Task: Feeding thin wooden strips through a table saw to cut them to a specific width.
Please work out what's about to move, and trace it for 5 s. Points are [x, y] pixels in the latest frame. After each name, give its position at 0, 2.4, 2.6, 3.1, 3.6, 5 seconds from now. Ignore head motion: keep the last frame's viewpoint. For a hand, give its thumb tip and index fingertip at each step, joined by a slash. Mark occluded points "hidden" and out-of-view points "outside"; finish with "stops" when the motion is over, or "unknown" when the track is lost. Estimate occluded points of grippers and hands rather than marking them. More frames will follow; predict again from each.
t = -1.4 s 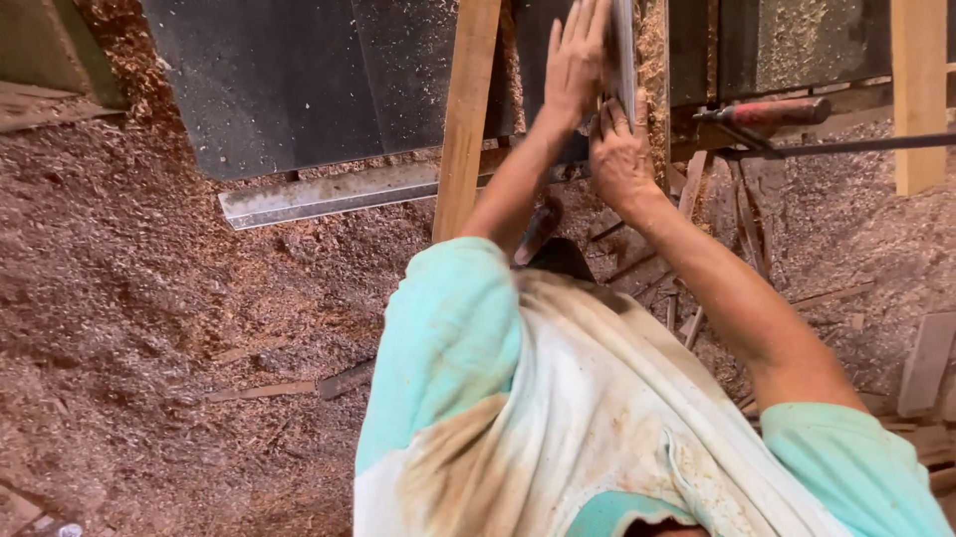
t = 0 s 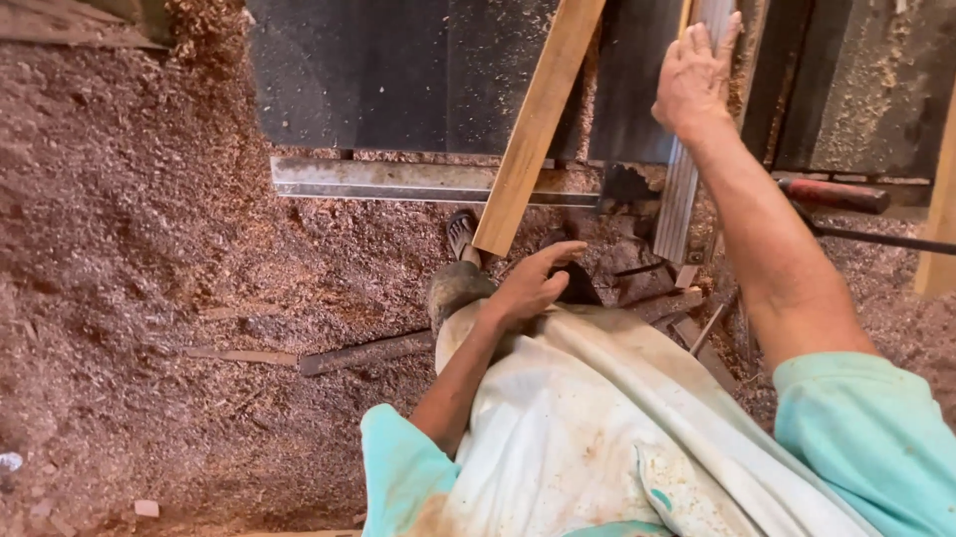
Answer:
light wooden board: [544, 112] [554, 200] [542, 201] [646, 220] [647, 232] [677, 142]
thin wooden strip: [684, 18] [491, 125] stops
left hand: [564, 276]/[588, 245] [556, 266]/[537, 212] [576, 287]/[536, 228] [643, 295]/[625, 238] [622, 282]/[627, 239] [659, 149]/[663, 102]
right hand: [661, 98]/[676, 34] [597, 127]/[607, 131] [585, 231]/[561, 246] [654, 270]/[637, 281] [641, 288]/[634, 283] [661, 233]/[657, 174]

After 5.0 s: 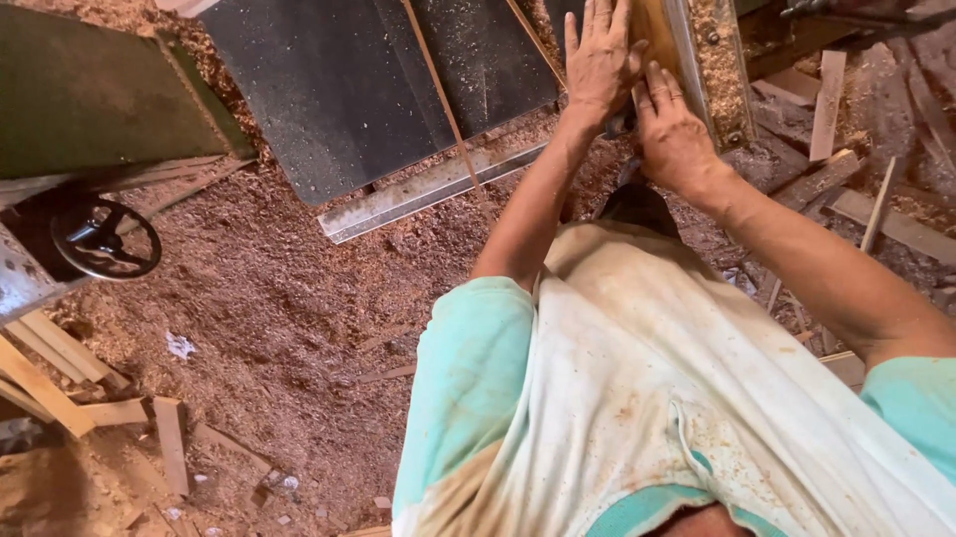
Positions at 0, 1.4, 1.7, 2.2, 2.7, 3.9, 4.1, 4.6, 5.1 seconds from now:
light wooden board: [653, 27] outside outside outside [644, 67] [620, 7] [635, 31] outside outside
left hand: [647, 41]/outside outside outside outside [641, 144]/[635, 112] [672, 224]/[675, 153] [660, 198]/[674, 123] [639, 149]/[651, 68] [635, 132]/[643, 39]
right hand: [669, 133]/[635, 75] [631, 59]/outside [633, 19]/outside outside [664, 218]/[679, 205] [675, 145]/[689, 154] [686, 180]/[697, 171] [673, 146]/[656, 100] [669, 121]/[647, 69]

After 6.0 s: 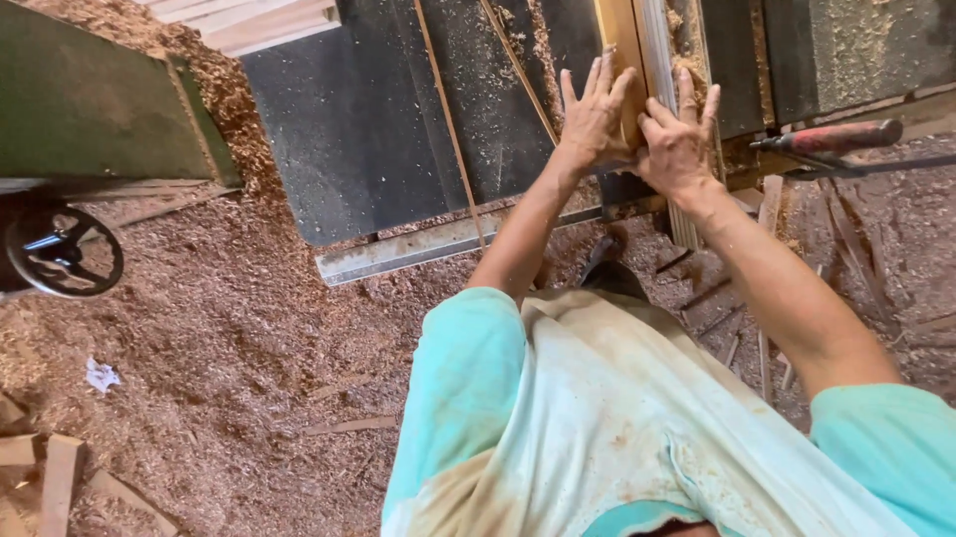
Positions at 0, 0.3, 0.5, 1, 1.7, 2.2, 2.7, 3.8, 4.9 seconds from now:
light wooden board: [620, 45] [615, 40] [613, 39] [608, 19] [605, 4] [630, 143] [553, 198] [492, 154] [492, 154]
thin wooden strip: hidden hidden hidden hidden hidden [659, 173] [659, 173] [671, 183] [635, 21]
left hand: [642, 161]/[633, 66] [618, 120]/[631, 81] [615, 109]/[628, 65] [612, 70]/[610, 37] [606, 61]/[609, 23] [657, 250]/[636, 220] [587, 282]/[571, 258] [668, 177]/[650, 138] [657, 124]/[641, 76]
right hand: [614, 150]/[636, 118] [620, 137]/[630, 93] [638, 114]/[626, 80] [626, 76]/[613, 50] [618, 69]/[604, 35] [665, 255]/[663, 232] [663, 267]/[668, 261] [681, 245]/[671, 251] [659, 195]/[651, 167]

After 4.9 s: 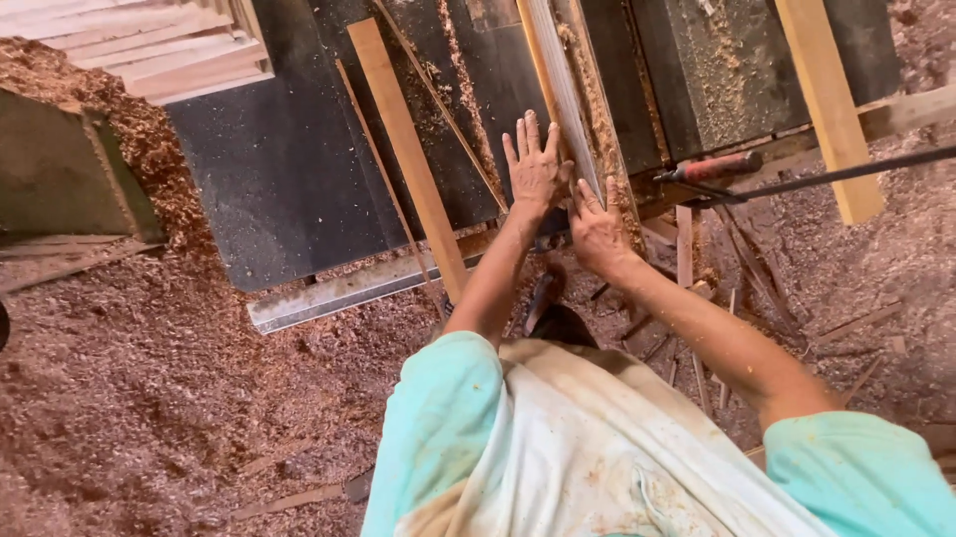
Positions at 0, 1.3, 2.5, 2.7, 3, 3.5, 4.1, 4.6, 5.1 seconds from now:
thin wooden strip: [542, 75] [547, 82] [587, 229] [598, 250] [599, 238] [578, 188] [564, 151] [560, 134] [554, 131]
left hand: [573, 164]/[555, 122] [526, 314]/[527, 280] unknown
right hand: [580, 225]/[571, 200] [567, 149]/[560, 104] [591, 274]/[585, 257] [622, 334]/[622, 311] [632, 316]/[622, 299] [596, 280]/[589, 277] [596, 249]/[575, 215] [582, 230]/[568, 185] [573, 212]/[556, 171]

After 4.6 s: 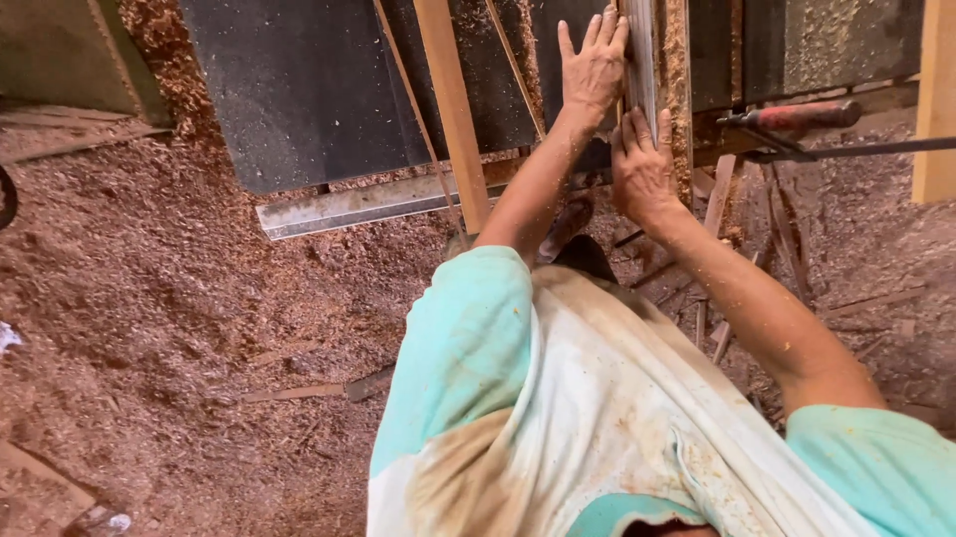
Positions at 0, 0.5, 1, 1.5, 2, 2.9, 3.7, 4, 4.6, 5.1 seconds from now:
light wooden board: [450, 101] [450, 101] [450, 101] [450, 101] [450, 101] [450, 101] [450, 101] [449, 181] [497, 193] [561, 219]
thin wooden strip: [618, 60] [614, 54] [613, 28] outside [616, 61] [432, 169] [376, 166] [378, 157] stops
narrow wood sliver: hidden hidden hidden hidden hidden hidden [376, 137] [358, 133] [340, 130] [277, 298]
left hand: [613, 48]/[624, 14] [607, 123]/[607, 86] [564, 260]/[575, 227] [558, 266]/[561, 227] [568, 236]/[574, 206] [440, 214]/[435, 205] [367, 199]/[361, 178] [360, 200]/[350, 183] [360, 203]/[342, 193] [482, 199]/[448, 161]
right hand: [621, 176]/[616, 123] [615, 154]/[604, 104] [616, 109]/[611, 46] [614, 61]/outside [608, 154]/[615, 101] [599, 181]/[608, 154] [479, 185]/[480, 179] [477, 219]/[485, 205] [504, 211]/[495, 208] [601, 242]/[546, 228]

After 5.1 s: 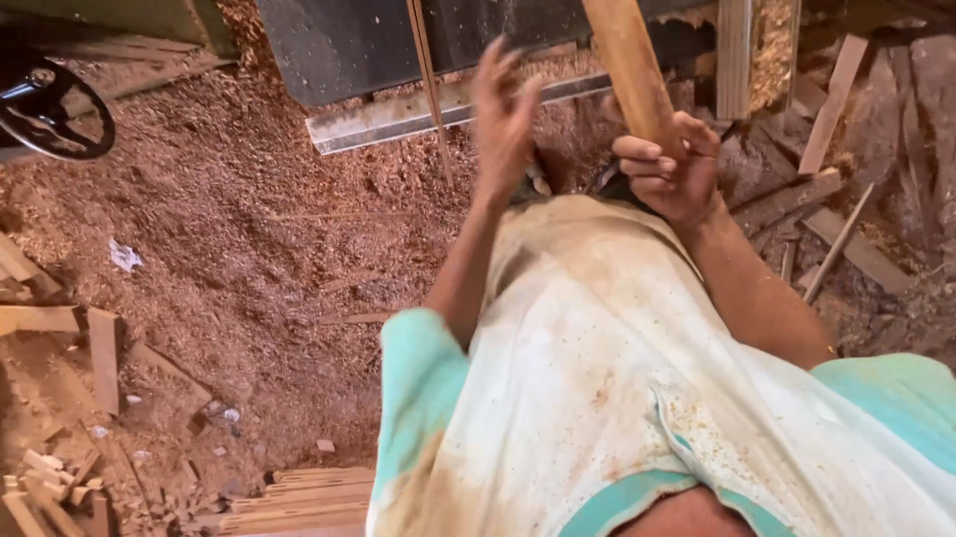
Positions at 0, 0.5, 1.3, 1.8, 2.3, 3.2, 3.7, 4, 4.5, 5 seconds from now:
light wooden board: [630, 63] [725, 94] [743, 35] outside outside outside outside outside outside outside
left hand: [539, 81]/[502, 37] [683, 22]/[671, 14] [717, 12]/outside unknown
right hand: [679, 119]/[612, 109] [721, 180]/[680, 146] [709, 116]/[688, 119] [696, 111]/[710, 46] [727, 50]/outside outside outside outside outside [709, 151]/[720, 133]

